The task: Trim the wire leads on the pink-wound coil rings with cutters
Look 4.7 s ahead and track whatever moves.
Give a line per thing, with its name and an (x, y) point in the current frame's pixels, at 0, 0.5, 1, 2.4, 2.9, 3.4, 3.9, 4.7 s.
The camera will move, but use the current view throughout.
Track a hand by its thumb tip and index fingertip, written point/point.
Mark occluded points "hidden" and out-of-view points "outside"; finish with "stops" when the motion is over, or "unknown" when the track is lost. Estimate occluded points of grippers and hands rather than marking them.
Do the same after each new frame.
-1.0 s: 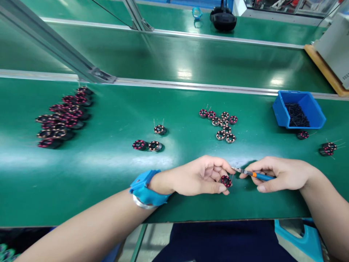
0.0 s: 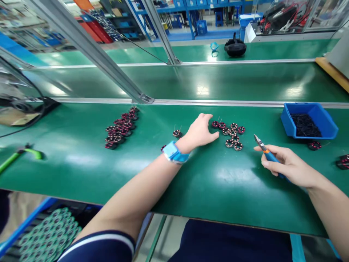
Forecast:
blue-handled wire cutters: (266, 151) (258, 161) (258, 179) (258, 182) (258, 183) (258, 177) (255, 180) (252, 178)
pink-wound coil ring: (202, 155) (182, 140) stops
pink-wound coil ring: (215, 124) (230, 164) (224, 177) (225, 181) (225, 180) (226, 180) (227, 176) (227, 176)
left hand: (217, 134)/(212, 118) (235, 175)/(234, 160) (230, 193)/(236, 180) (228, 198)/(238, 183) (229, 196)/(238, 182) (230, 195)/(235, 182) (235, 188)/(234, 176) (235, 189)/(235, 175)
right hand: (261, 161)/(253, 149) (257, 175)/(245, 162) (261, 199)/(245, 188) (261, 203)/(246, 192) (261, 204)/(245, 193) (258, 194)/(244, 186) (255, 199)/(245, 192) (250, 193)/(255, 195)

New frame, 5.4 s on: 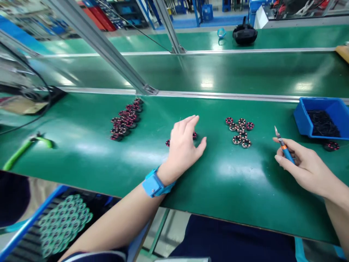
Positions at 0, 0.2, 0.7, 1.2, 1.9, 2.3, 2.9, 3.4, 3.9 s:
blue-handled wire cutters: (284, 147) (281, 148) (273, 153) (264, 149) (268, 148) (262, 155) (294, 135) (282, 144) (264, 150)
pink-wound coil ring: (230, 121) (230, 121) (230, 151) (249, 161) (251, 173) (250, 172) (215, 146) (192, 130) (192, 130)
copper-wound coil ring: (233, 127) (233, 127) (233, 127) (233, 127) (233, 127) (233, 127) (233, 127) (235, 151) (250, 166)
left hand: (205, 137)/(202, 119) (224, 131)/(224, 108) (240, 157)/(231, 150) (253, 170)/(252, 161) (255, 184)/(251, 176) (256, 184)/(249, 174) (219, 136)/(218, 118) (241, 155)/(237, 135) (257, 172)/(251, 150)
right hand: (276, 156)/(274, 151) (274, 157)/(272, 152) (264, 164)/(259, 153) (252, 165)/(252, 148) (257, 158)/(256, 147) (256, 167)/(252, 153) (277, 145)/(279, 133) (268, 157)/(267, 143) (253, 159)/(253, 147)

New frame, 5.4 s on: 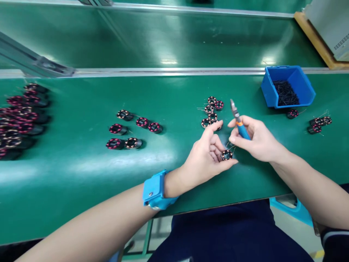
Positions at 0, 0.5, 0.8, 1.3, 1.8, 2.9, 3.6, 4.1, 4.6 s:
blue-handled wire cutters: (239, 124) (247, 121) (262, 111) (256, 117) (240, 130) (247, 120) (239, 130) (238, 128) (236, 130)
copper-wound coil ring: (227, 154) (221, 150) (177, 139) (154, 131) stops
copper-wound coil ring: (206, 123) (206, 123) (206, 123) (205, 141) (202, 143) (218, 151) (222, 153) stops
left hand: (238, 162)/(224, 125) (235, 155)/(218, 122) (193, 141)/(181, 115) (214, 145)/(205, 126) (208, 149)/(204, 143) (228, 156)/(212, 154) (231, 161)/(219, 156) (229, 155)/(214, 152) (231, 157)/(216, 153)
right hand: (230, 141)/(230, 128) (236, 140)/(237, 127) (247, 124)/(252, 113) (242, 132)/(245, 120) (229, 148)/(230, 134) (228, 141)/(236, 127) (226, 143)/(231, 135) (222, 149)/(231, 136) (220, 149)/(229, 135)

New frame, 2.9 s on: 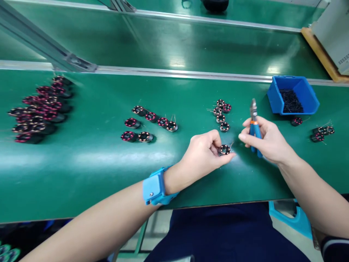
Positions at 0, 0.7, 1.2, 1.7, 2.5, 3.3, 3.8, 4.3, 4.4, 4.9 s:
blue-handled wire cutters: (254, 122) (246, 132) (245, 130) (243, 131) (266, 119) (253, 129) (259, 124) (252, 128) (264, 124) (259, 124)
copper-wound coil ring: (224, 150) (228, 152) (225, 149) (227, 150) (182, 123) stops
copper-wound coil ring: (224, 127) (224, 127) (224, 127) (224, 127) (223, 126) (237, 146) (235, 146) (239, 150) (240, 155) (234, 143)
left hand: (233, 156)/(218, 152) (236, 160)/(224, 155) (235, 155)/(220, 151) (236, 157)/(222, 152) (229, 131)/(219, 127) (240, 159)/(235, 147) (236, 155)/(230, 146) (240, 160)/(231, 147) (241, 161)/(232, 147) (238, 152)/(232, 136)
right hand: (235, 141)/(242, 129) (233, 143)/(237, 136) (229, 148)/(238, 137) (227, 148)/(236, 135) (247, 131)/(256, 123) (236, 142)/(246, 132) (238, 138)/(249, 128) (232, 145)/(242, 131) (245, 134)/(255, 128) (240, 137)/(251, 129)

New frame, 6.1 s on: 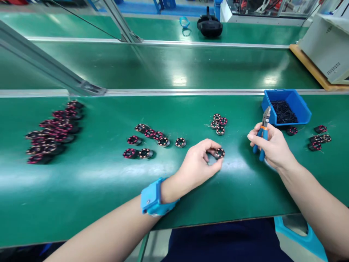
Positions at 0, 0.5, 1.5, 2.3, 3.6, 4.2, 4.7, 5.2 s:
blue-handled wire cutters: (264, 128) (267, 130) (251, 140) (247, 142) (247, 142) (245, 146) (244, 147) (247, 140)
copper-wound coil ring: (219, 153) (209, 144) (193, 130) (183, 131) stops
copper-wound coil ring: (220, 131) (220, 131) (234, 150) (232, 154) (231, 155) (228, 158) (229, 161) (232, 148)
left hand: (220, 159)/(220, 152) (227, 138)/(212, 134) (193, 134)/(193, 129) (224, 152)/(225, 156) (232, 151)/(225, 146) (230, 144)/(222, 153) (227, 142)/(219, 149) (237, 161)/(230, 139)
right hand: (247, 135)/(256, 130) (248, 137)/(257, 133) (236, 152)/(242, 147) (231, 156)/(240, 149) (231, 157)/(239, 150) (228, 161)/(237, 152) (228, 165)/(236, 154) (232, 148)/(238, 145)

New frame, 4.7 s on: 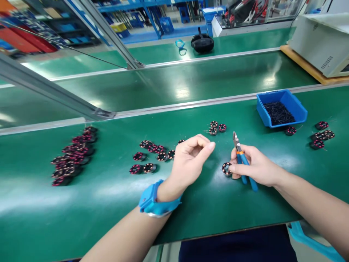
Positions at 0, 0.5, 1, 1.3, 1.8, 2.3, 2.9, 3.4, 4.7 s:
blue-handled wire cutters: (240, 153) (243, 145) (247, 151) (250, 171) (247, 173) (246, 175) stops
copper-wound coil ring: (227, 169) (229, 155) (221, 170) (216, 178) (215, 175) (214, 176) (214, 176) (214, 179) (216, 181)
left hand: (221, 150)/(215, 158) (234, 167)/(226, 146) (225, 180)/(225, 166) (221, 189)/(226, 173) (220, 185)/(226, 171) (221, 185)/(226, 172) (221, 185)/(226, 172) (222, 188)/(226, 175) (222, 193)/(226, 178)
right hand: (225, 173)/(234, 160) (227, 156)/(235, 151) (238, 165)/(238, 160) (246, 190)/(240, 183) (244, 194)/(240, 187) (243, 194)/(240, 189) (244, 192)/(241, 189) (243, 195)/(241, 189) (241, 195)/(238, 191)

